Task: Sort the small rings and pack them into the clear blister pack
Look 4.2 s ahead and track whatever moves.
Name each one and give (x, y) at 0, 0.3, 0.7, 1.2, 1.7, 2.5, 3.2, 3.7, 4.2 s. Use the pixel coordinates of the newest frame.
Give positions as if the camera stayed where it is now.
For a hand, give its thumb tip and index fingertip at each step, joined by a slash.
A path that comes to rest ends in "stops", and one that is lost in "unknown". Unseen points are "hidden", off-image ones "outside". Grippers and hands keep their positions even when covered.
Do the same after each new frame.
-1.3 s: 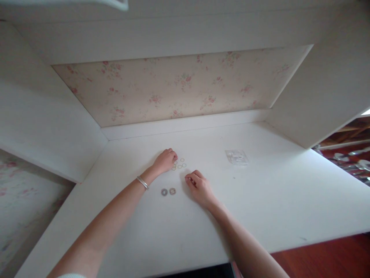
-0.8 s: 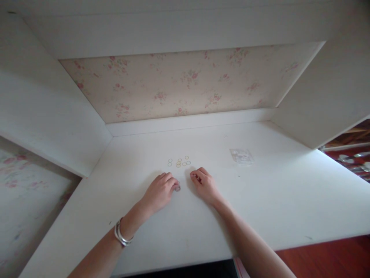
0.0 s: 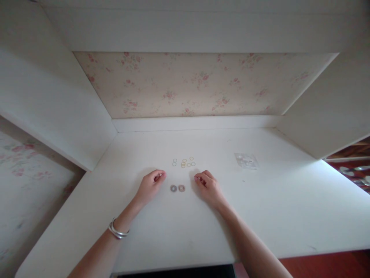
small yellow ring: (183, 164) (183, 164) (183, 168) (189, 175) (187, 187) (187, 187) (187, 187) hidden hidden
small yellow ring: (183, 166) (183, 166) (183, 166) (183, 166) (183, 166) (183, 166) (186, 176) (189, 187) (188, 188)
left hand: (166, 174)/(166, 176) (166, 175)/(168, 176) (164, 176)/(167, 176) (164, 176)/(166, 177) (164, 176)/(166, 176) (182, 169)/(184, 169) (186, 177)/(186, 179) (189, 185)/(188, 188) (165, 173)/(167, 174)
right hand: (197, 178)/(194, 179) (189, 174)/(186, 174) (183, 167)/(182, 171) (189, 175)/(188, 177) (190, 187)/(187, 188) (199, 182)/(195, 183) stops

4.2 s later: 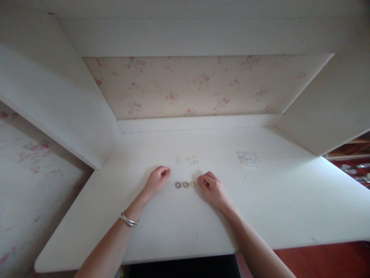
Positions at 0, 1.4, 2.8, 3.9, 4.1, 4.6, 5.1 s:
small yellow ring: (192, 163) (192, 184) hidden hidden hidden hidden hidden
small yellow ring: (187, 158) (187, 158) (193, 182) hidden hidden hidden hidden
small yellow ring: (194, 157) (194, 157) (194, 157) (194, 157) (194, 159) (191, 172) (191, 184)
left hand: (170, 170)/(171, 171) (170, 173)/(171, 174) (193, 178)/(193, 180) (167, 171)/(169, 173) stops
right hand: (200, 180)/(197, 181) (196, 186)/(191, 187) (203, 178)/(200, 179) (194, 158)/(194, 159) (194, 159)/(194, 161) (192, 171)/(190, 175) (193, 184)/(192, 188)

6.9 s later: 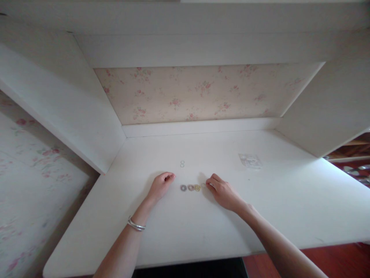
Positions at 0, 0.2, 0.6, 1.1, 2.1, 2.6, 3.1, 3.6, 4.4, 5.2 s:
small green ring: (182, 165) (182, 165) (182, 166) (183, 167) (206, 185) hidden hidden hidden hidden hidden
small green ring: (182, 162) (182, 162) (182, 162) (182, 162) (182, 162) (183, 163) (187, 166) (205, 182) (204, 186) hidden
left hand: (174, 176)/(176, 178) (176, 175)/(178, 177) (182, 168)/(182, 168) (184, 169)/(185, 171) (184, 169)/(184, 170) (172, 177)/(173, 178) stops
right hand: (210, 184)/(207, 187) (213, 181)/(209, 182) (209, 190)/(205, 189) (215, 184)/(209, 183) (214, 184)/(208, 182) (187, 166)/(184, 162) (188, 165)/(188, 168) (208, 182)/(204, 184) (222, 169)/(221, 170) (219, 172)/(218, 173)

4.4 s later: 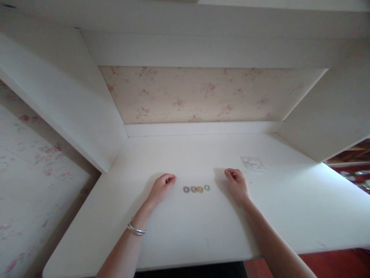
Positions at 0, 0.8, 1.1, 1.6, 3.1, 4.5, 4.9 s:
clear plastic compartment tray: (253, 164) (253, 164) (253, 164) (253, 164) (223, 163) (186, 172) (185, 172)
clear plastic lid: hidden hidden hidden hidden hidden (191, 170) (207, 167)
left hand: (175, 178)/(177, 179) (175, 178)/(177, 179) (176, 179)/(177, 179) (176, 179)/(177, 179) (180, 177)/(179, 171) (193, 180)/(188, 162) (191, 178)/(183, 161)
right hand: (226, 171)/(224, 172) (222, 174)/(221, 174) (222, 174)/(220, 175) (222, 174)/(220, 175) (222, 164)/(225, 159) (195, 177)/(191, 171) (215, 164)/(208, 164)

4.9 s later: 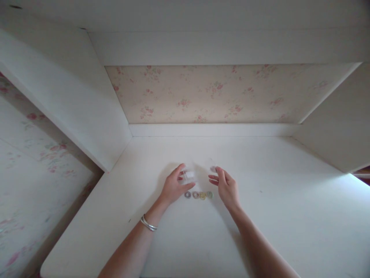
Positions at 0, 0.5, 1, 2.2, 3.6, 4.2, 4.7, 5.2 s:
clear plastic compartment tray: (187, 176) (187, 173) (190, 175) (195, 176) stops
clear plastic lid: (210, 173) (218, 172) (222, 172) hidden (230, 177) stops
small purple ring: hidden hidden hidden hidden (187, 194) (192, 172) stops
small purple ring: hidden hidden hidden hidden hidden (185, 197) (187, 195) (187, 187)
left hand: (193, 184)/(185, 164) (190, 181)/(182, 165) (189, 184)/(186, 167) (191, 182)/(193, 176) (183, 184)/(186, 186) (187, 199)/(189, 198) (187, 195)/(190, 198) (188, 186)/(189, 188)
right hand: (220, 169)/(212, 169) (228, 167)/(224, 168) (233, 170)/(230, 171) (239, 171)/(236, 171) (193, 196)/(189, 196) (193, 173)/(191, 173) (200, 170)/(198, 170) (203, 180)/(200, 181)

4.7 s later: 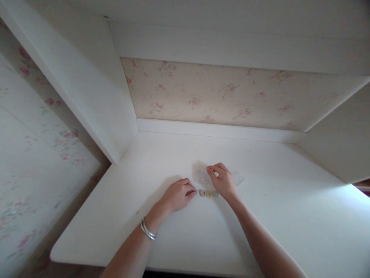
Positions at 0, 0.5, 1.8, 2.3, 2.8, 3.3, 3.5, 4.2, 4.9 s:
small purple ring: (195, 192) (196, 184) (202, 171) hidden hidden hidden hidden hidden hidden
small purple ring: hidden hidden (195, 192) (195, 192) (203, 170) (200, 171) (200, 171) hidden hidden
small purple ring: hidden hidden hidden hidden (195, 194) (194, 194) (194, 194) (199, 173) (203, 170)
left hand: (196, 192)/(198, 195) (197, 183)/(198, 186) (190, 185)/(191, 186) (190, 187)/(192, 189) (194, 197)/(196, 197) (193, 195)/(195, 197) (193, 192)/(194, 195) (200, 171)/(198, 174) (194, 177)/(194, 178)
right hand: (209, 169)/(207, 169) (212, 179)/(208, 179) (199, 197)/(196, 195) (200, 194)/(197, 196) (204, 171)/(202, 172) (208, 169)/(205, 169) (215, 175)/(211, 176) (199, 198)/(196, 199) (201, 196)/(199, 198)

